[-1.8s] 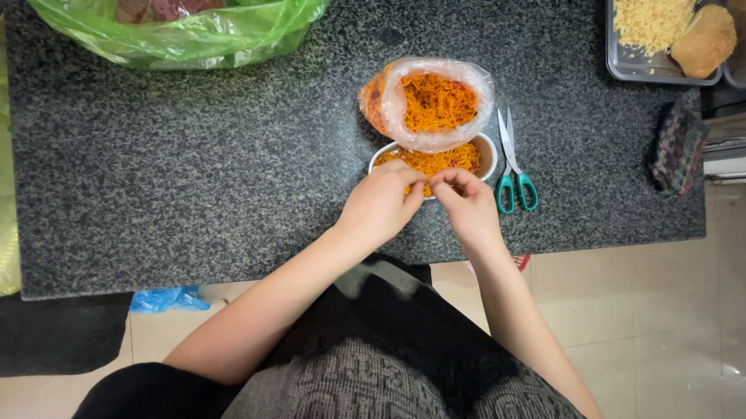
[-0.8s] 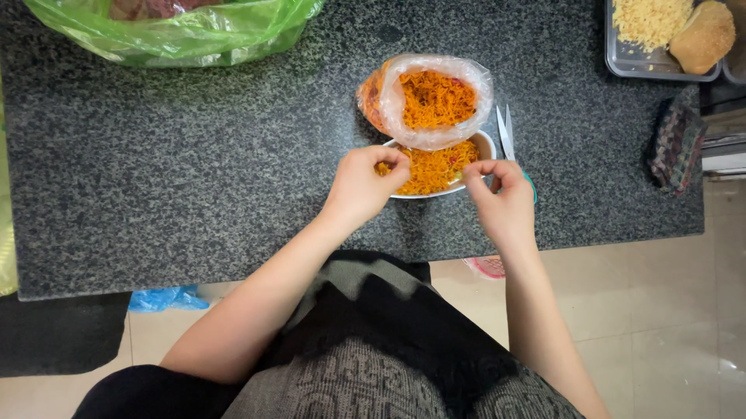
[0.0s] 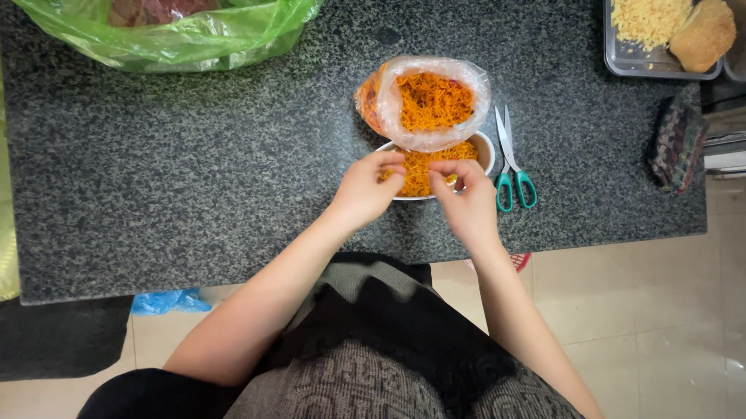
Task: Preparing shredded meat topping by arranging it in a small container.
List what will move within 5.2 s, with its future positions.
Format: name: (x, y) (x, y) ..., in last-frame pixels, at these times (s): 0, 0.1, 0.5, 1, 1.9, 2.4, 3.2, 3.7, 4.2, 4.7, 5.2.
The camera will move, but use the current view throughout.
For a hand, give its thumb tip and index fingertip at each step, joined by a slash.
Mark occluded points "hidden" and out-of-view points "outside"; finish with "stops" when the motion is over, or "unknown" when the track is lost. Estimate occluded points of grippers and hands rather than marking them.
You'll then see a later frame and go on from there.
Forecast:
clump of orange shredded meat: (392, 175) (399, 176) (409, 179) (409, 174) (419, 171) (416, 168) (415, 172) (421, 170) (412, 170) (421, 169) (412, 169)
left hand: (399, 178)/(403, 160) (390, 181)/(400, 155) (397, 184)/(407, 150) (406, 181)/(408, 158) (417, 179)/(415, 155) (416, 164)/(416, 154) (415, 168)/(417, 171) (414, 171)/(415, 173) (410, 169)/(410, 165) stops
right hand: (430, 175)/(432, 167) (431, 172)/(432, 170) (416, 181)/(416, 173) (429, 178)/(429, 179) (428, 176)/(427, 175) (436, 172)/(437, 168) (459, 164)/(461, 161) (429, 168)/(431, 160) (448, 164)/(456, 164) (428, 171)/(428, 166) (457, 164)/(459, 169)

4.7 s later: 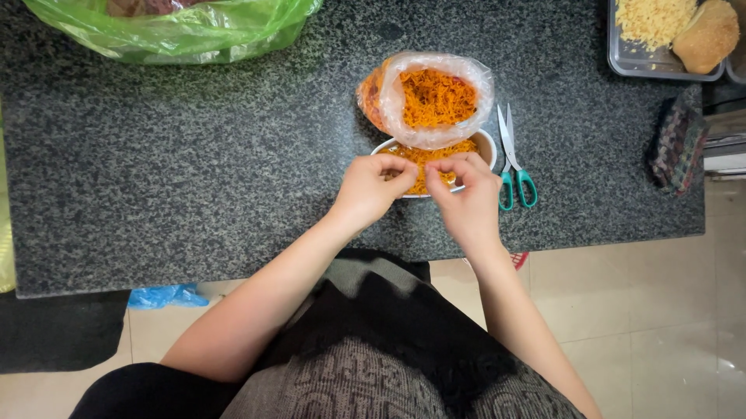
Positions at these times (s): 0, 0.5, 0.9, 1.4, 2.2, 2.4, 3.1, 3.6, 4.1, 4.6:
right hand: (428, 170)/(428, 165) (457, 164)/(459, 169) (435, 169)/(436, 164) (438, 162)/(430, 173) (424, 165)/(425, 170) (423, 167)/(422, 167) (428, 172)/(426, 171) (426, 174)/(426, 167) (432, 174)/(427, 168) (429, 165)/(429, 165)

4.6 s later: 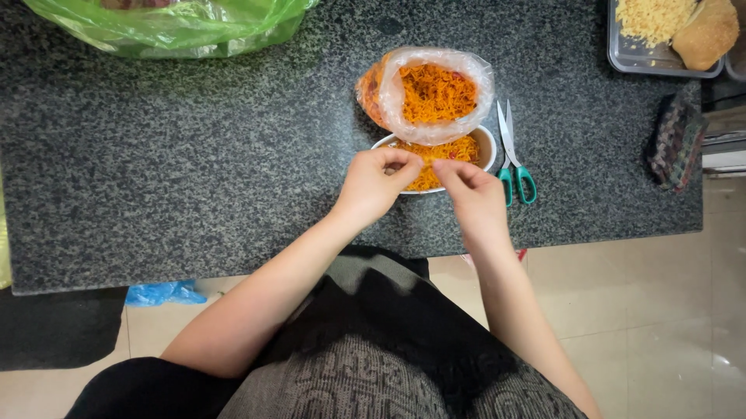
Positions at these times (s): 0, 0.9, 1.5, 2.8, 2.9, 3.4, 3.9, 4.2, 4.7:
clump of orange shredded meat: (427, 164) (422, 169) (409, 165) (401, 179) (405, 175) (408, 170) (418, 170) hidden hidden
left hand: (420, 167)/(419, 167) (422, 179)/(414, 176) (414, 168)/(409, 167) (393, 177)/(395, 138) (401, 177)/(400, 139) (402, 172)/(402, 151) (416, 170)/(410, 150) (401, 169)/(403, 150) (382, 184)/(397, 139)
right hand: (433, 162)/(434, 162) (428, 173)/(423, 173) (461, 167)/(457, 164) (404, 184)/(407, 178) (410, 182)/(410, 175) (422, 175)/(425, 169) (424, 178)/(427, 171) (441, 178)/(442, 176) (442, 173)/(440, 175)

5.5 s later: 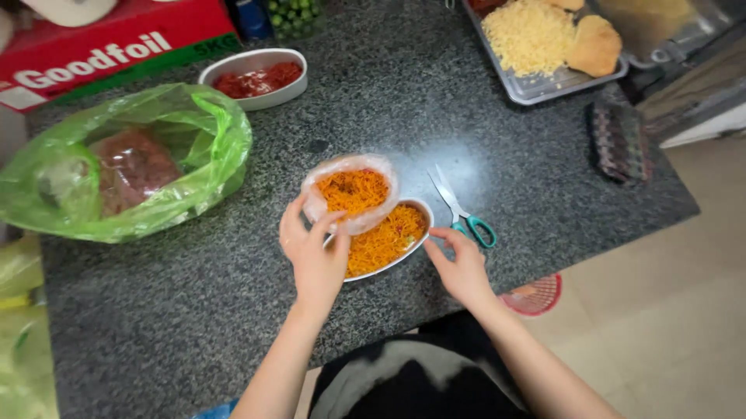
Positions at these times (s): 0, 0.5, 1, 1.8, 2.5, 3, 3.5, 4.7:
clear plastic bag of orange shredded meat: (350, 193) (361, 192) (361, 184) (366, 167) (357, 166) stops
small strip of orange meat: hidden hidden hidden hidden hidden hidden (379, 167) (367, 204)
left hand: (343, 227)/(345, 216) (354, 200)/(369, 175) (376, 193)/(377, 165) (371, 171)/(372, 151) (380, 178)/(375, 156) (359, 170)/(355, 168) (377, 169)/(373, 163) (366, 213)/(365, 212)
right hand: (428, 244)/(429, 234) (379, 200)/(405, 179) (396, 177)/(405, 167) (405, 168)/(414, 149) (399, 170)/(400, 149) (390, 172)/(393, 157) (381, 172)/(386, 165) (370, 215)/(369, 210)

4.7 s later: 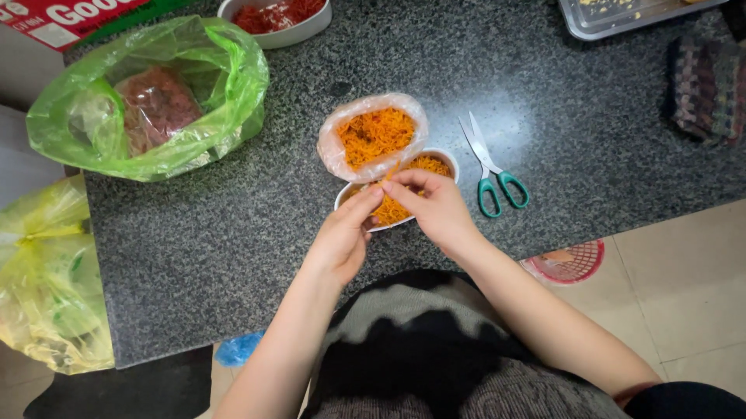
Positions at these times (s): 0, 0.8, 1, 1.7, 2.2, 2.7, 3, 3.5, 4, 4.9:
small strip of orange meat: (384, 178) (364, 196) (372, 191) (370, 193) (358, 195) (380, 176) (371, 184) (379, 192) (377, 192) (351, 190)
left hand: (382, 188)/(384, 187) (356, 196)/(360, 198) (363, 197)/(365, 198) (371, 200)/(372, 198) (358, 205)/(361, 200) (369, 199)/(367, 200) (371, 195)/(365, 192) (378, 202)/(377, 196) (378, 200)/(376, 198) (350, 198)/(351, 196)
right hand: (386, 190)/(387, 184) (398, 188)/(403, 186) (391, 192)/(393, 185) (379, 202)/(377, 193) (413, 172)/(412, 173) (394, 187)/(390, 179) (388, 188)/(382, 186) (390, 204)/(387, 200) (386, 201)/(382, 195) (421, 171)/(417, 168)

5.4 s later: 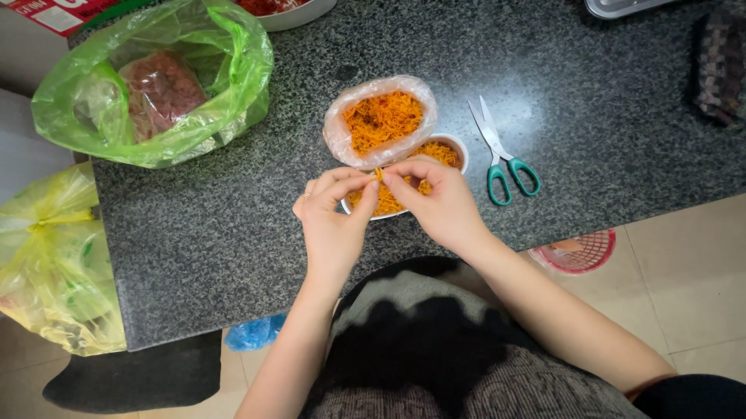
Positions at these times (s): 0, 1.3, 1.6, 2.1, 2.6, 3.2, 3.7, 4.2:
small strip of orange meat: (379, 176) (362, 171) (365, 171) (376, 171) (370, 178) (384, 183) (380, 177) (380, 179)
left hand: (378, 185)/(377, 182) (363, 176)/(361, 169) (363, 173)/(363, 167) (378, 182)/(377, 175) (370, 190)/(373, 186) (382, 192)/(382, 191) stops
right hand: (387, 185)/(384, 178) (420, 160)/(411, 156) (397, 191)/(386, 187) (388, 195)/(388, 187) (380, 193)/(383, 183) (398, 190)/(397, 187) (402, 185)/(403, 170) (392, 187)/(391, 183)

